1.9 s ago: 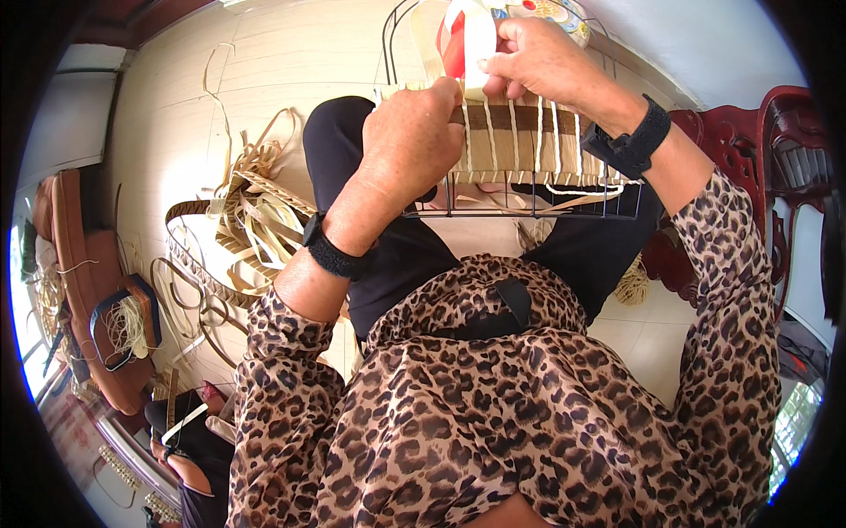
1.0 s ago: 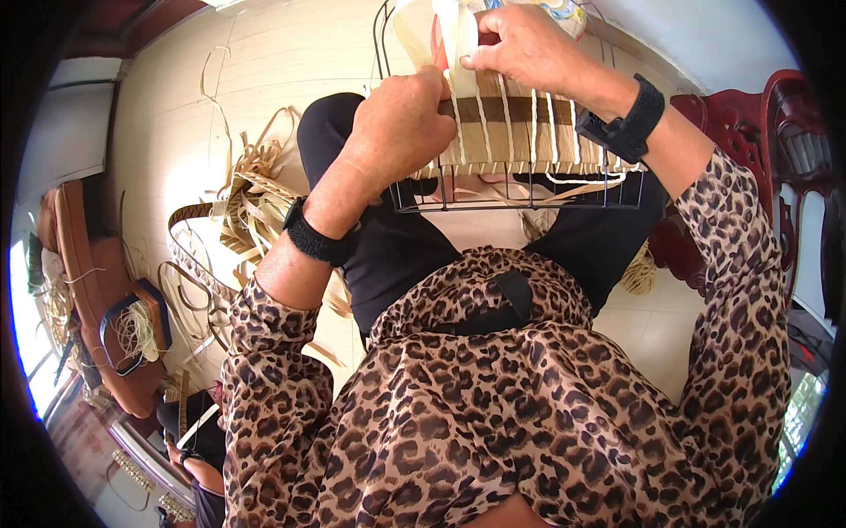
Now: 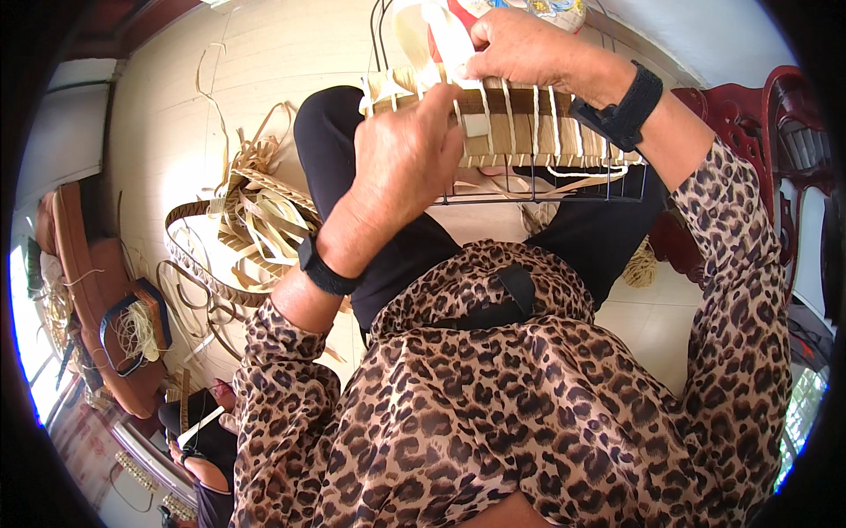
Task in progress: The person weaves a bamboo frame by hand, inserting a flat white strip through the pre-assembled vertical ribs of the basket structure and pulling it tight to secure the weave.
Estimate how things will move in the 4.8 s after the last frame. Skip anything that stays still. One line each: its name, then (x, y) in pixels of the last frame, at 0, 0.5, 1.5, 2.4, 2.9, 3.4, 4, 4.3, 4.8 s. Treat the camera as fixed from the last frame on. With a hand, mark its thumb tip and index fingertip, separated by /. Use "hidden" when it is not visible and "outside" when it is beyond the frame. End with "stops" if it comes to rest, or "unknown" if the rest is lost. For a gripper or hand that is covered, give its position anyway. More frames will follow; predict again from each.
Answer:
flat white weaving strip: (452, 46) (448, 54) (467, 134) (449, 145) (440, 148) (383, 141) (389, 131) (389, 160) (443, 193)
woven basket with wire frame: (505, 125) (501, 124) (499, 115) (504, 112) (491, 115) (465, 108) (486, 104) (474, 103) (476, 109)
left hand: (457, 117)/(454, 95) (468, 146)/(482, 130) (496, 246)/(488, 209) (444, 177)/(448, 167) (450, 183)/(447, 154) (387, 170)/(372, 165) (376, 182)/(377, 166) (381, 177)/(375, 157) (428, 205)/(400, 122)
right hand: (470, 89)/(479, 88) (475, 76)/(486, 59) (488, 200)/(494, 220) (466, 246)/(476, 286) (449, 249)/(451, 286) (352, 246)/(374, 280) (406, 165)/(416, 147) (411, 163)/(424, 142) (519, 316)/(520, 306)

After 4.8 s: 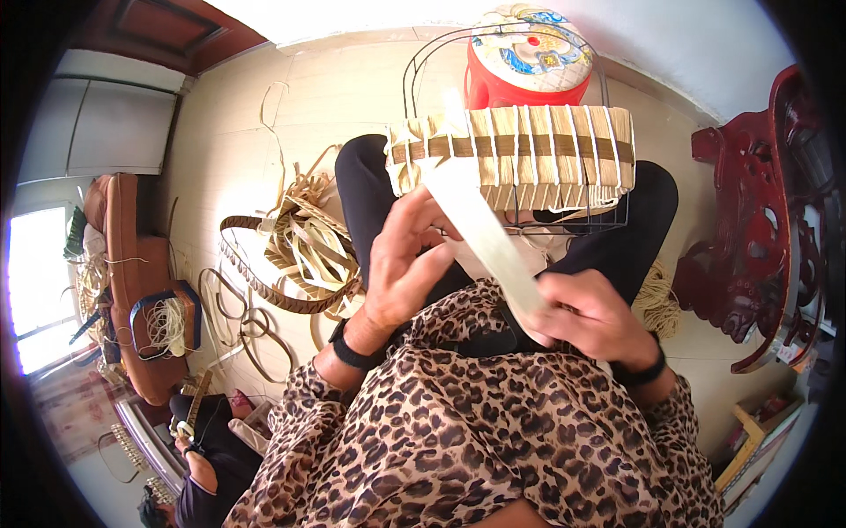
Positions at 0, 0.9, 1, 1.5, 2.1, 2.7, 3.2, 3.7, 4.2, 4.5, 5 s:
flat white weaving strip: (482, 231) (522, 247) (522, 249) (520, 260) (509, 262) (500, 263) (503, 264) (519, 238) (514, 236) (520, 232) (565, 280)
woven basket with wire frame: (513, 158) (525, 158) (525, 158) (530, 159) (533, 159) (531, 159) (519, 159) stops
left hand: (469, 238)/(449, 167) (520, 261)/(540, 238) (518, 275)/(541, 252) (489, 156)/(493, 118) (455, 123)/(453, 88) (475, 126)/(481, 96) (489, 216)/(515, 196) (514, 248)/(520, 230) (518, 255)/(524, 220) (526, 267)/(528, 220) (502, 214)/(545, 203)
right hand: (542, 345)/(544, 336) (526, 202)/(538, 222) (513, 198)/(521, 218) (509, 209)/(510, 226) (502, 211)/(501, 233) (494, 220)/(493, 235) (523, 288)/(530, 290) (527, 253)/(522, 231) (523, 230)/(526, 226) (533, 228)/(538, 224) (625, 324)/(619, 306)

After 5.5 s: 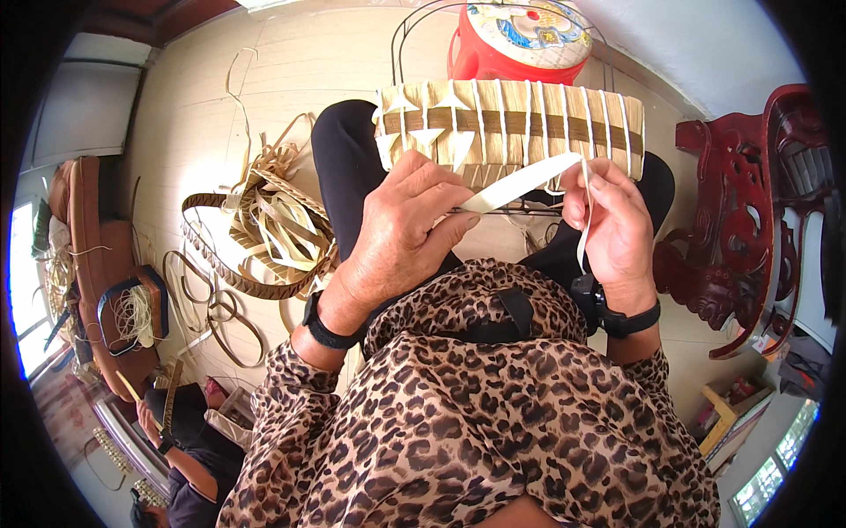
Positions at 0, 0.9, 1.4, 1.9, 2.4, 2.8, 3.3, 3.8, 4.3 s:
flat white weaving strip: (529, 178) (565, 225) (522, 130) (505, 136) (516, 148) (503, 146) (505, 147) (519, 162) (519, 200)
left hand: (470, 203)/(475, 185) (481, 194)/(488, 181) (483, 189)/(481, 185) (511, 206)/(509, 194) (504, 207)/(512, 195) (506, 179)/(497, 137) (519, 150)/(521, 122) (528, 118)/(517, 102) (496, 94)/(500, 78)
right hand: (609, 167)/(590, 166) (633, 238)/(624, 247) (561, 141)/(539, 146) (533, 137)/(524, 139) (516, 139)/(508, 156) (507, 133)/(493, 168) (506, 145)/(490, 155) (532, 135)/(526, 140) (535, 164)/(530, 181)

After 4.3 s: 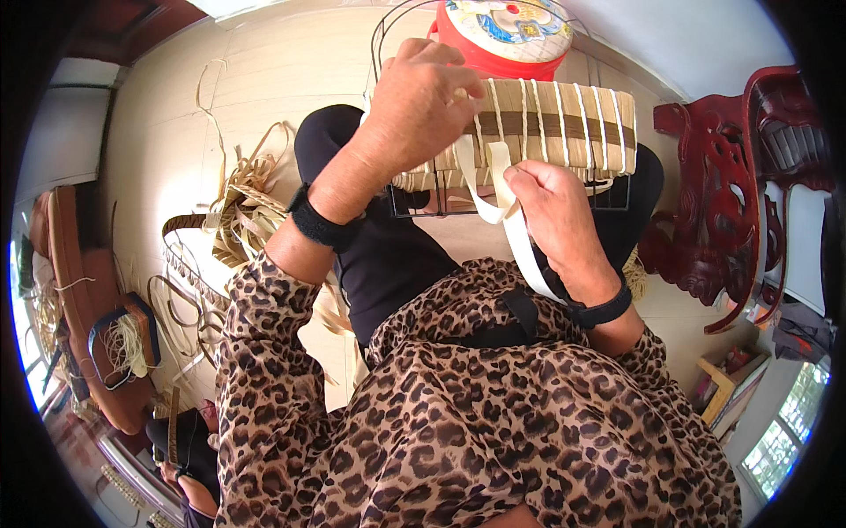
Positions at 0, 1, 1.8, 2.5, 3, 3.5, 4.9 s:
flat white weaving strip: (506, 198) (504, 200) (508, 215) (497, 219) (494, 209) (491, 182) (490, 164)
left hand: (477, 91)/(480, 74) (500, 128)/(486, 128) (493, 123)/(487, 114) (481, 121)/(485, 111) (478, 76)/(473, 70) (468, 37)/(456, 32) (478, 77)/(463, 62)
right hand: (521, 160)/(517, 178) (518, 158)/(520, 149) (517, 151)/(509, 142) (516, 167)/(520, 160) (508, 127)/(513, 121) (491, 65)/(498, 61) (482, 55)/(495, 57)

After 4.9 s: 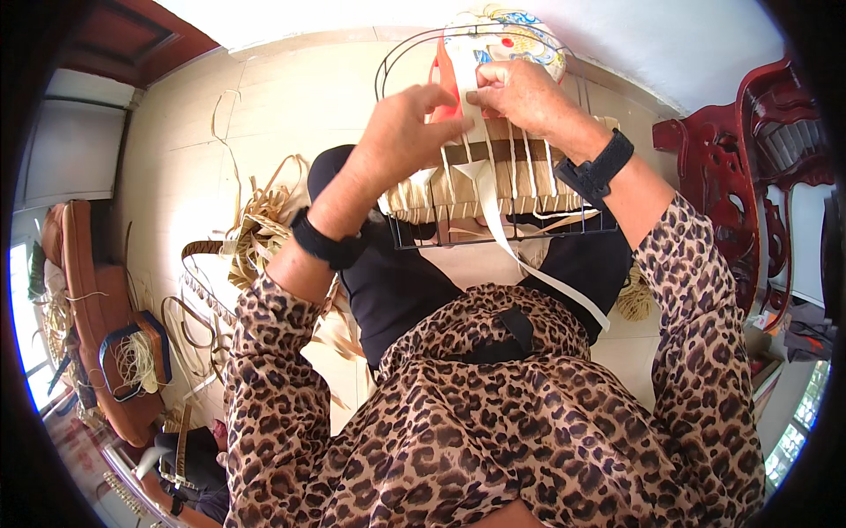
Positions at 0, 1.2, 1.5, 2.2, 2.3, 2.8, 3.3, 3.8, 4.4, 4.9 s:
flat white weaving strip: (486, 191) (489, 203) (484, 192) (484, 189) (484, 189) (469, 123) (465, 64) (412, 65) (461, 71) (502, 80)
left hand: (471, 110)/(457, 96) (474, 167)/(455, 117) (467, 168)/(453, 119) (463, 44)/(472, 47) (466, 46)/(475, 55) (456, 15)/(462, 17) outside (461, 41)/(464, 16) (471, 92)/(479, 87) (491, 84)/(495, 80)
right hand: (475, 88)/(488, 89) (475, 75)/(487, 84) (475, 74)/(489, 83) (479, 77)/(476, 80) (479, 74)/(475, 76) (476, 77)/(469, 81) (447, 90)/(451, 100) outside (469, 71)/(455, 53) (516, 107)/(524, 95)

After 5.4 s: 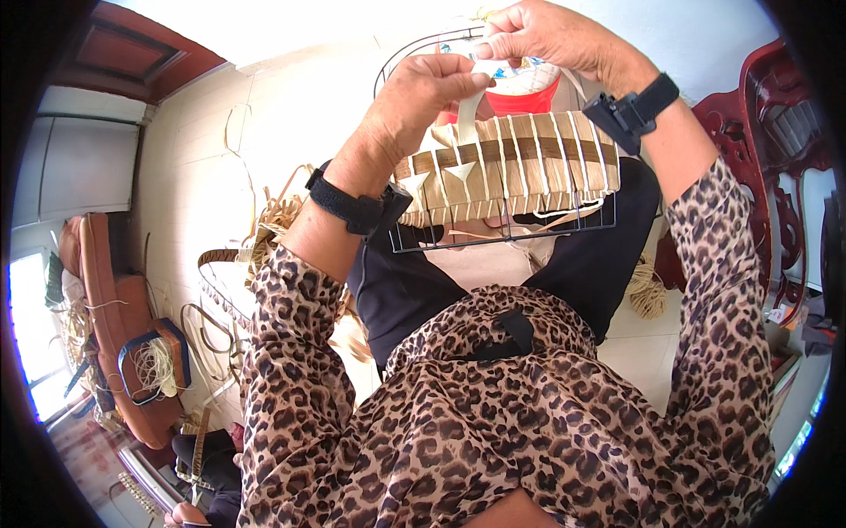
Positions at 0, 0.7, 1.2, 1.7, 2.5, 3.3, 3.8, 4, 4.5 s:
flat white weaving strip: (476, 73) (486, 70) (486, 69) (482, 50) (477, 102) (473, 95) (487, 116) (489, 107) (478, 95)
left hand: (494, 65)/(497, 76) (481, 66)/(482, 74) (479, 63)/(461, 64) (462, 54)/(456, 56) (482, 66)/(480, 70) (489, 116)/(514, 118) (479, 119)/(491, 119) (487, 122)/(484, 123) (479, 146)/(479, 151)
right hand: (487, 82)/(498, 86) (507, 64)/(502, 61) (510, 52)/(506, 44) (507, 54)/(519, 48) (486, 105)/(491, 110) (495, 97)/(500, 99) (502, 96)/(528, 115) (490, 103)/(503, 129) (486, 96)/(489, 100)

